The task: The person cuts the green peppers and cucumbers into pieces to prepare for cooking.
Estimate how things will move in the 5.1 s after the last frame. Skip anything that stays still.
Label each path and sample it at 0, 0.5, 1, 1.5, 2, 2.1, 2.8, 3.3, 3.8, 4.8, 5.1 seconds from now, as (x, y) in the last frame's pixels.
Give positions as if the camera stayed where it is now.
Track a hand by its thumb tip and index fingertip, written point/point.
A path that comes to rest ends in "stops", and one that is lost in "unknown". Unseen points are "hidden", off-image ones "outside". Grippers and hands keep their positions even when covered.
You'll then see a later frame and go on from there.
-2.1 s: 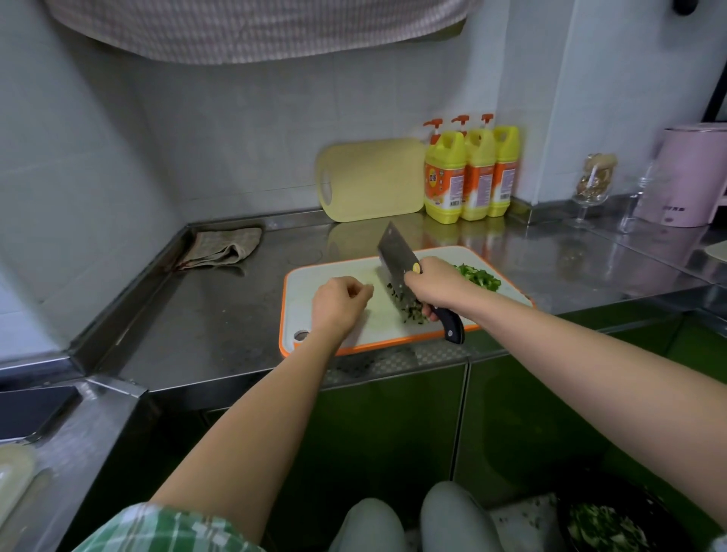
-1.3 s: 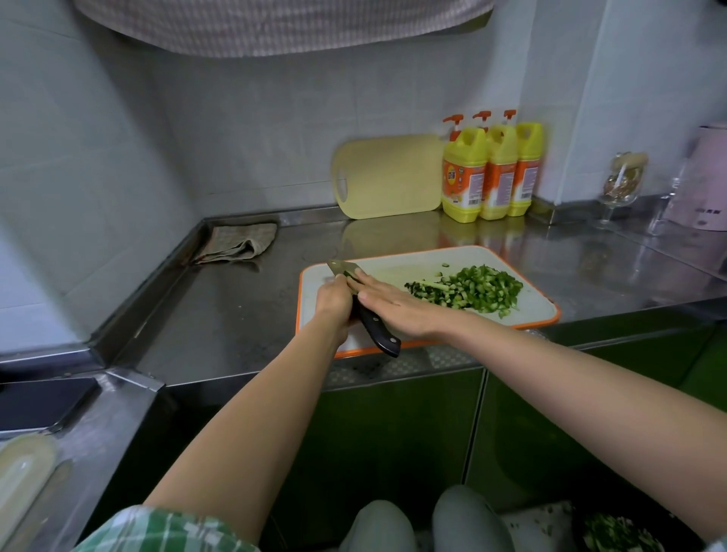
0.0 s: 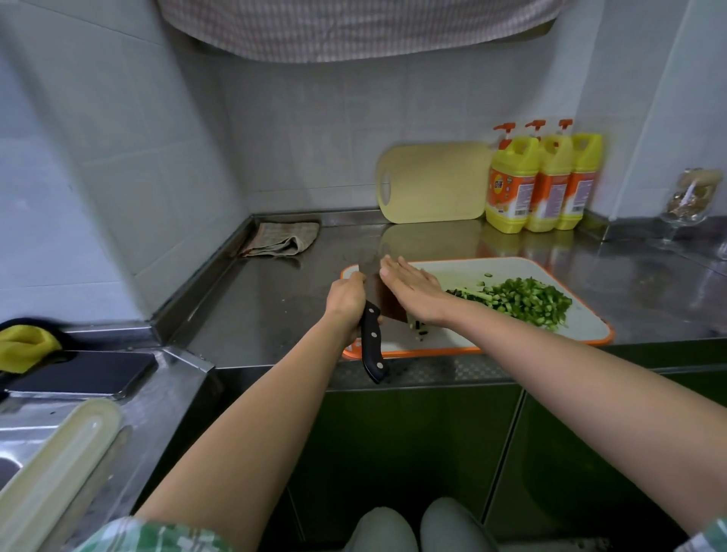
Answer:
steel cleaver with black handle: (376, 296) (377, 287) (420, 278) (480, 256) (500, 255) (508, 255) (536, 250) (535, 249) (489, 264) (434, 296) (457, 284)
cucumber strip: hidden hidden hidden hidden (424, 290) (433, 272) (484, 275) (487, 281) (426, 243) (388, 280) (404, 303)
left hand: (359, 280)/(366, 290) (365, 274)/(376, 286) (401, 262)/(414, 270) (419, 301)/(408, 304) (419, 292)/(409, 293) (427, 276)/(414, 289) (478, 290)/(478, 290) (483, 281)/(468, 282) (430, 249)/(419, 262) (386, 288)/(374, 290) (406, 307)/(389, 300)
right hand: (383, 270)/(385, 259) (398, 279)/(388, 269) (422, 304)/(428, 285) (485, 267)/(484, 272) (507, 264)/(507, 271) (515, 265)/(516, 272) (542, 264)/(539, 266) (541, 262)/(537, 263) (500, 269)/(499, 275) (451, 298)/(448, 306) (469, 290)/(466, 299)

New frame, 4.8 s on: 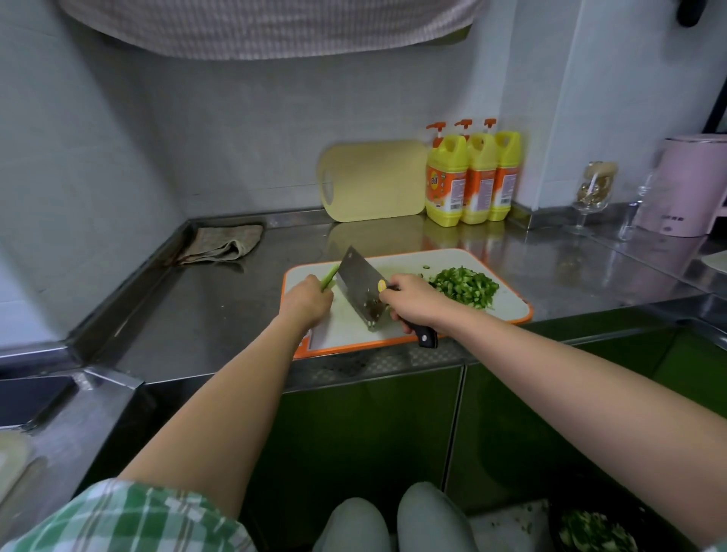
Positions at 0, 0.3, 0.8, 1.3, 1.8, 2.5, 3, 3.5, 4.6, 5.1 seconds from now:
steel cleaver with black handle: (370, 290) (392, 277) (382, 285) (373, 283) (378, 282) (368, 288) (368, 289) (369, 282) (365, 288) (377, 277)
cucumber strip: (328, 278) (346, 300) (356, 309) (360, 308) (353, 310) (349, 312) (347, 312) (345, 311) (348, 314) (354, 308)
left hand: (326, 286)/(316, 289) (347, 303)/(331, 297) (355, 308)/(350, 301) (355, 306)/(351, 301) (354, 307)/(352, 300) (355, 307)/(349, 301) (349, 310)/(349, 302) (350, 307)/(348, 302) (354, 310)/(354, 305) (365, 305)/(355, 291)
right hand: (386, 290)/(385, 299) (403, 281)/(401, 290) (391, 295)/(394, 306) (392, 292)/(392, 300) (390, 291)/(389, 294) (385, 297)/(385, 301) (389, 296)/(387, 304) (385, 290)/(383, 294) (380, 299)/(381, 304) (391, 284)/(391, 290)

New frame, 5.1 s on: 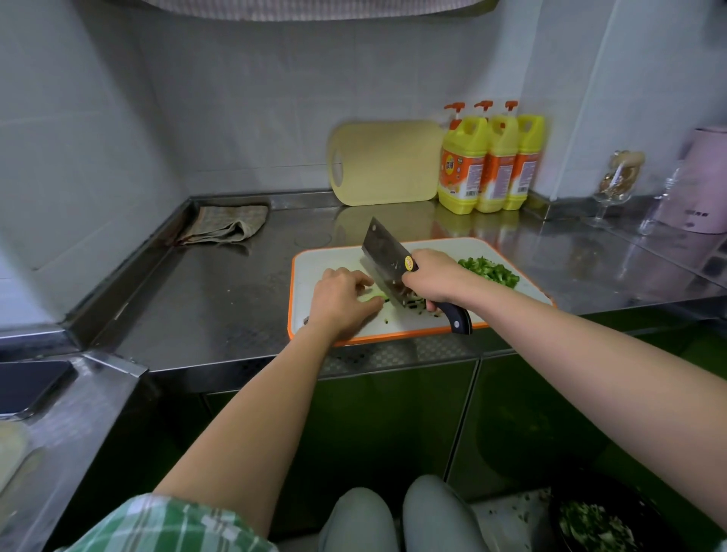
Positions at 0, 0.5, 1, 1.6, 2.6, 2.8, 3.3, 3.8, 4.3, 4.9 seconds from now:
steel cleaver with black handle: (395, 265) (384, 274) (386, 277) (386, 276) (382, 274) (386, 268) (387, 280) (382, 270) (379, 274) (376, 276)
left hand: (381, 294)/(370, 279) (371, 297)/(366, 294) (372, 297)/(365, 293) (367, 301)/(364, 297) (368, 299)/(366, 297) (368, 300)/(364, 297) (367, 301)/(364, 301) (367, 299)/(363, 304) (362, 297)/(365, 299) (357, 302)/(357, 308)
right hand: (410, 273)/(410, 280) (402, 287)/(402, 291) (407, 286)/(406, 295) (406, 283)/(405, 291) (397, 287)/(396, 290) (400, 279)/(400, 286) (407, 290)/(405, 298) (395, 281)/(396, 286) (392, 286)/(392, 290) (391, 288)/(392, 291)

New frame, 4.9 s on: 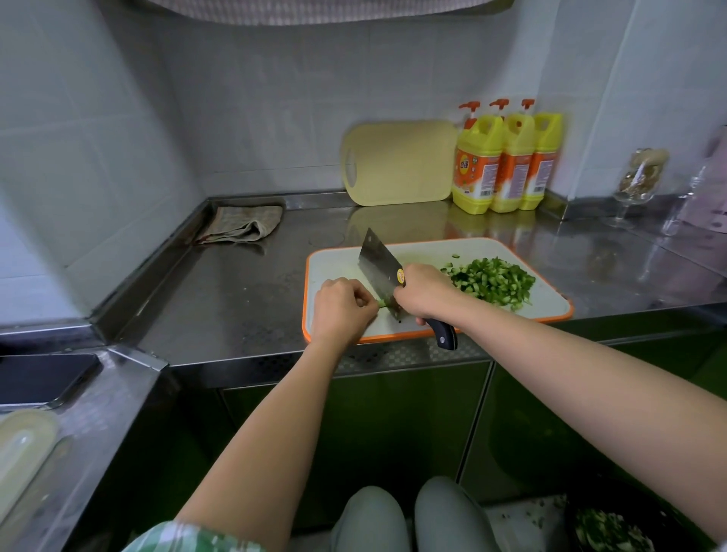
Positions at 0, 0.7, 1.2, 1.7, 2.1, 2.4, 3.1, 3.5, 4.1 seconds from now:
steel cleaver with black handle: (390, 275) (393, 271) (384, 280) (389, 279) (390, 279) (410, 260) (434, 276) (438, 279) (430, 273)
left hand: (371, 301)/(370, 307) (371, 301)/(372, 307) (367, 301)/(370, 310) (369, 300)/(370, 310) (371, 300)/(375, 305) (375, 286)/(371, 301) (365, 294)/(367, 288) (345, 294)/(361, 281) (360, 285)/(368, 283)
right hand: (405, 287)/(406, 290) (404, 282)/(404, 287) (404, 294)/(403, 298) (406, 290)/(406, 295) (408, 290)/(407, 297) (420, 272)/(422, 279) (448, 286)/(442, 291) (451, 289)/(446, 292) (438, 282)/(436, 286)

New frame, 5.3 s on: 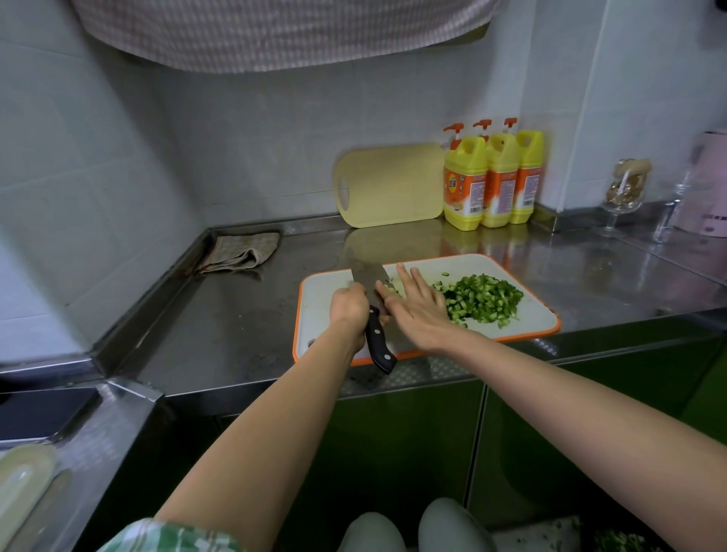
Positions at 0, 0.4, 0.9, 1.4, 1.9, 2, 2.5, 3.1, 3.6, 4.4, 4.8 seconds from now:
steel cleaver with black handle: (374, 293) (367, 294) (362, 299) (360, 296) (383, 286) (394, 284) (417, 270) (435, 264) (443, 265) (445, 265) (437, 263)
left hand: (358, 294)/(372, 299) (352, 295)/(364, 299) (342, 297)/(357, 301) (340, 291)/(356, 294) (368, 277)/(383, 285) (379, 272)/(394, 280) (358, 257)/(373, 275) (429, 283)/(437, 267) (413, 282)/(407, 276) (413, 279)/(406, 261) (405, 273)/(400, 261)
right hand: (390, 293)/(377, 277) (383, 285)/(374, 269) (387, 290)/(393, 280) (393, 294)/(382, 276) (384, 323)/(389, 313) (399, 299)/(398, 303) (436, 278)/(443, 289) (443, 269)/(441, 279) (450, 268)/(452, 279) stops

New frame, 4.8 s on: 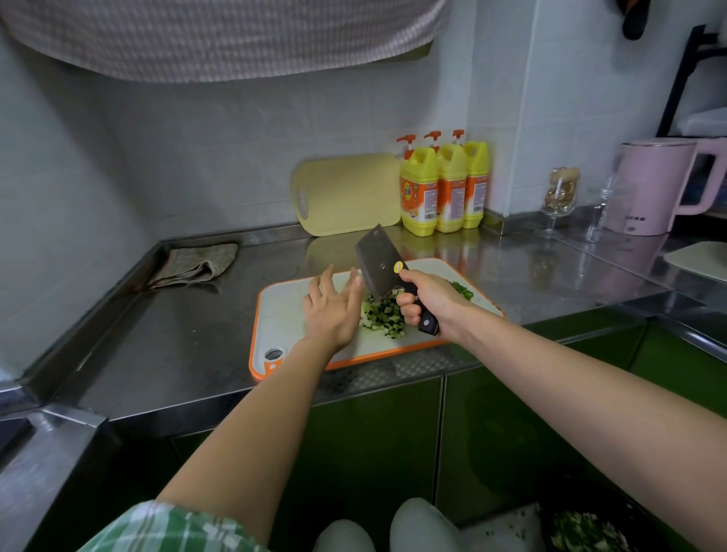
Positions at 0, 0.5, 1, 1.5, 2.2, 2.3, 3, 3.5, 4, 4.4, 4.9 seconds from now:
steel cleaver with black handle: (387, 267) (381, 266) (382, 267) (378, 274) (259, 309) (231, 331) (197, 337) (198, 347) stops
pile of diced cucumber and green pepper: (393, 310) (393, 310) (393, 310) (393, 310) (393, 310) (393, 310) (393, 310) (417, 301) (422, 293) (426, 294) (433, 296)
left hand: (359, 279)/(355, 267) (313, 260)/(338, 279) (291, 269)/(346, 283) (291, 267)/(347, 280) (256, 310)/(265, 312) (224, 329)/(237, 331) (203, 352)/(176, 349) (407, 316)/(397, 296) (402, 309)/(394, 299) (400, 307)/(396, 296) (426, 320)/(417, 316)
right hand: (399, 273)/(398, 281) (397, 274)/(398, 285) (400, 276)/(402, 290) (397, 282)/(398, 292) (281, 299)/(291, 289) (278, 312)/(286, 303) (273, 348)/(283, 344) (432, 280)/(422, 274) (431, 284)/(427, 271) (425, 295)/(416, 275) (428, 296)/(421, 293)

